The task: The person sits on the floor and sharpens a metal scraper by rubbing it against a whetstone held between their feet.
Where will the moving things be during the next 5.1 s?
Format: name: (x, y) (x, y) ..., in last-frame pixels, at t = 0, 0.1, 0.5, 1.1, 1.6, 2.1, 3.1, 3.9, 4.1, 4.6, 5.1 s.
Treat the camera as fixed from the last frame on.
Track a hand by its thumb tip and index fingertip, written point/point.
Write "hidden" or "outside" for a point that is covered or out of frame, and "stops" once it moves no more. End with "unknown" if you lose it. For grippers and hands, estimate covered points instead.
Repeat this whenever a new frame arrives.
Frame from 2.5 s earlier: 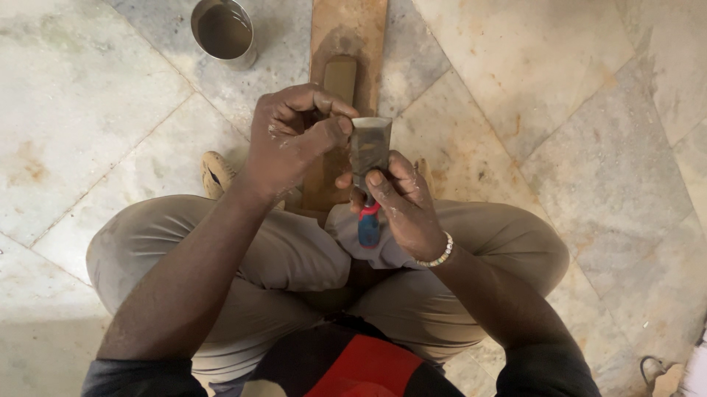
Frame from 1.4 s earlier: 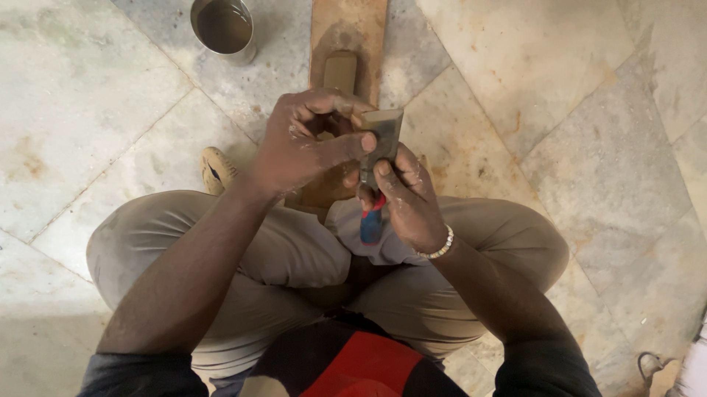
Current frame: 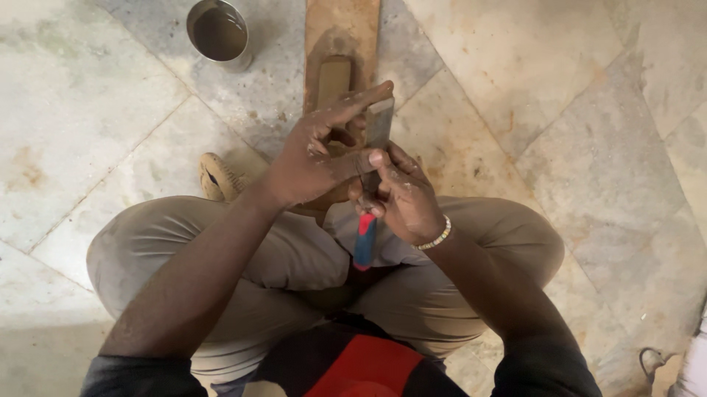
metal scraper with blue and red handle: (371, 182) (371, 185) (378, 183) (386, 176) (369, 188) (372, 181) (372, 186) (368, 188) (351, 192) (326, 188) (336, 190)
left hand: (380, 160)/(386, 92) (385, 165)/(386, 91) (382, 178)/(382, 91) (364, 160)/(381, 92) (293, 100)/(375, 81) (319, 113)/(378, 84) (303, 104)/(365, 87) (364, 140)/(363, 100) (343, 131)/(339, 112) (322, 115)/(315, 104) (333, 122)/(326, 107)
right hand: (384, 157)/(361, 152) (385, 160)/(364, 156) (391, 150)/(386, 168) (405, 136)/(383, 151) (382, 151)/(362, 165) (388, 145)/(367, 157) (387, 148)/(363, 158) (383, 149)/(370, 150) (358, 157)/(345, 156) (317, 166)/(310, 153) (326, 176)/(319, 158)

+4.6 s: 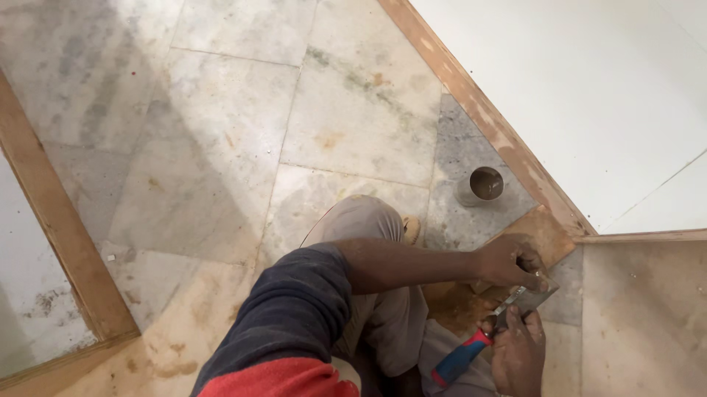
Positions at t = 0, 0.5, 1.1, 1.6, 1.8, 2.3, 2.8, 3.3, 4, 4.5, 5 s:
metal scraper with blue and red handle: (495, 324) (499, 332) (498, 332) (516, 333) (555, 330) (566, 362) (558, 370) (570, 366) (569, 371) stops
left hand: (542, 288)/(537, 280) (544, 298)/(541, 288) (554, 294)/(533, 288) (573, 289)/(562, 290) (572, 285)/(584, 273) (493, 331)/(512, 312) (488, 352)/(510, 332) (499, 355)/(522, 319) (498, 351)/(511, 320) (507, 352)/(527, 327) (502, 355)/(523, 326)
right hand: (513, 307)/(509, 297) (508, 317)/(511, 305) (518, 313)/(510, 306) (558, 325)/(541, 300) (560, 324)/(567, 299) (515, 324)/(525, 300) (520, 343)/(527, 325) (526, 345)/(522, 318) (528, 346)/(525, 326) (534, 343)/(530, 320) (536, 345)/(534, 323)

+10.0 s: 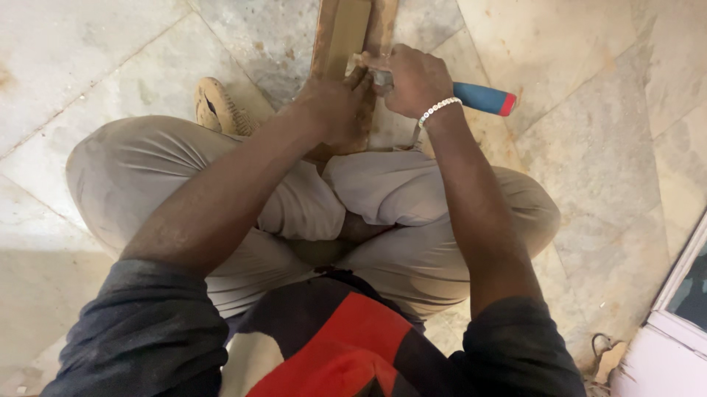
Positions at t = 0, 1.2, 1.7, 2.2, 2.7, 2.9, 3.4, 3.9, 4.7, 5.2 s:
metal scraper with blue and red handle: (429, 87) (427, 84) (424, 46) (409, 79) (393, 75) (393, 74) (408, 15) (401, 79) (412, 67) (419, 14)
left hand: (361, 126)/(366, 73) (362, 127)/(366, 70) (368, 87)/(362, 23) (340, 121)/(344, 60) (345, 120)/(338, 56) (343, 115)/(336, 52) (361, 65)/outside (339, 116)/(346, 55) (357, 117)/(344, 48) (371, 63)/outside
right hand: (386, 90)/(380, 67) (386, 85)/(387, 61) (378, 42)/(363, 20) (370, 69)/(372, 66) (356, 84)/(352, 55) (358, 72)/(350, 56) (371, 6)/outside (373, 80)/(359, 59) (360, 75)/(350, 37) (375, 11)/(380, 14)

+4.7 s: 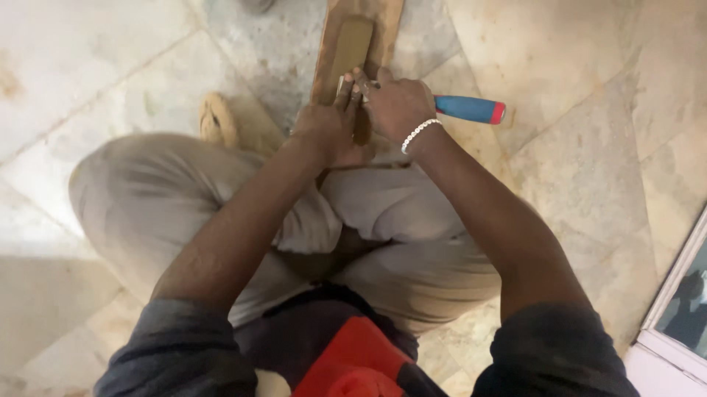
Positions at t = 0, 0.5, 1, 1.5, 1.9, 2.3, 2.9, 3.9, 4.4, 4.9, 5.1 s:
metal scraper with blue and red handle: (420, 101) (426, 49) (399, 112) (400, 103) (395, 106) (403, 65) (382, 98) (396, 91) (397, 54) (400, 119) (402, 113)
left hand: (366, 150)/(353, 82) (378, 95)/(370, 33) (341, 140)/(351, 76) (343, 147)/(337, 84) (347, 151)/(337, 86) (349, 101)/(340, 42) (328, 143)/(323, 75) (337, 146)/(330, 76) (342, 99)/(335, 32) (339, 141)/(345, 78) (352, 135)/(352, 77)
right hand: (369, 108)/(359, 71) (383, 44)/(387, 46) (370, 92)/(377, 86) (357, 93)/(360, 77) (366, 108)/(360, 81) (374, 67)/(361, 37) (361, 91)/(345, 73) (371, 89)/(352, 66) (364, 42)/(361, 29) (374, 101)/(354, 75) (367, 106)/(358, 68)

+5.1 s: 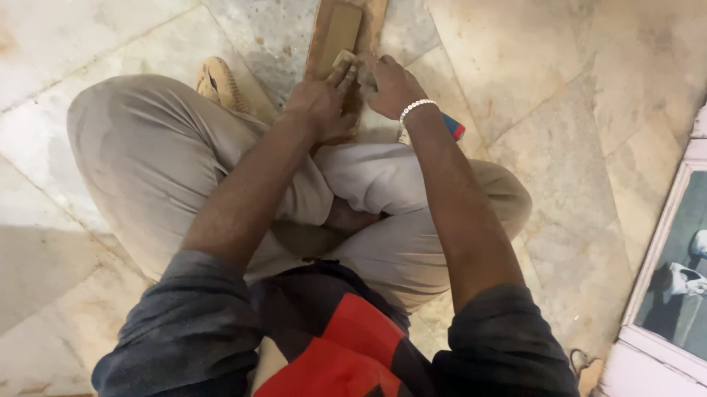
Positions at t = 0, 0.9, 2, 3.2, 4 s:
metal scraper with blue and red handle: (400, 97) (409, 86) (421, 81) (426, 79) (431, 46)
left hand: (354, 117)/(354, 63) (364, 114)/(358, 50) (362, 117)/(366, 63) (353, 111)/(363, 51) (371, 90)/(366, 31)
right hand: (367, 91)/(359, 56) (368, 86)/(359, 64) (381, 84)/(380, 77) (378, 81)/(379, 70) (385, 53)/(386, 40)

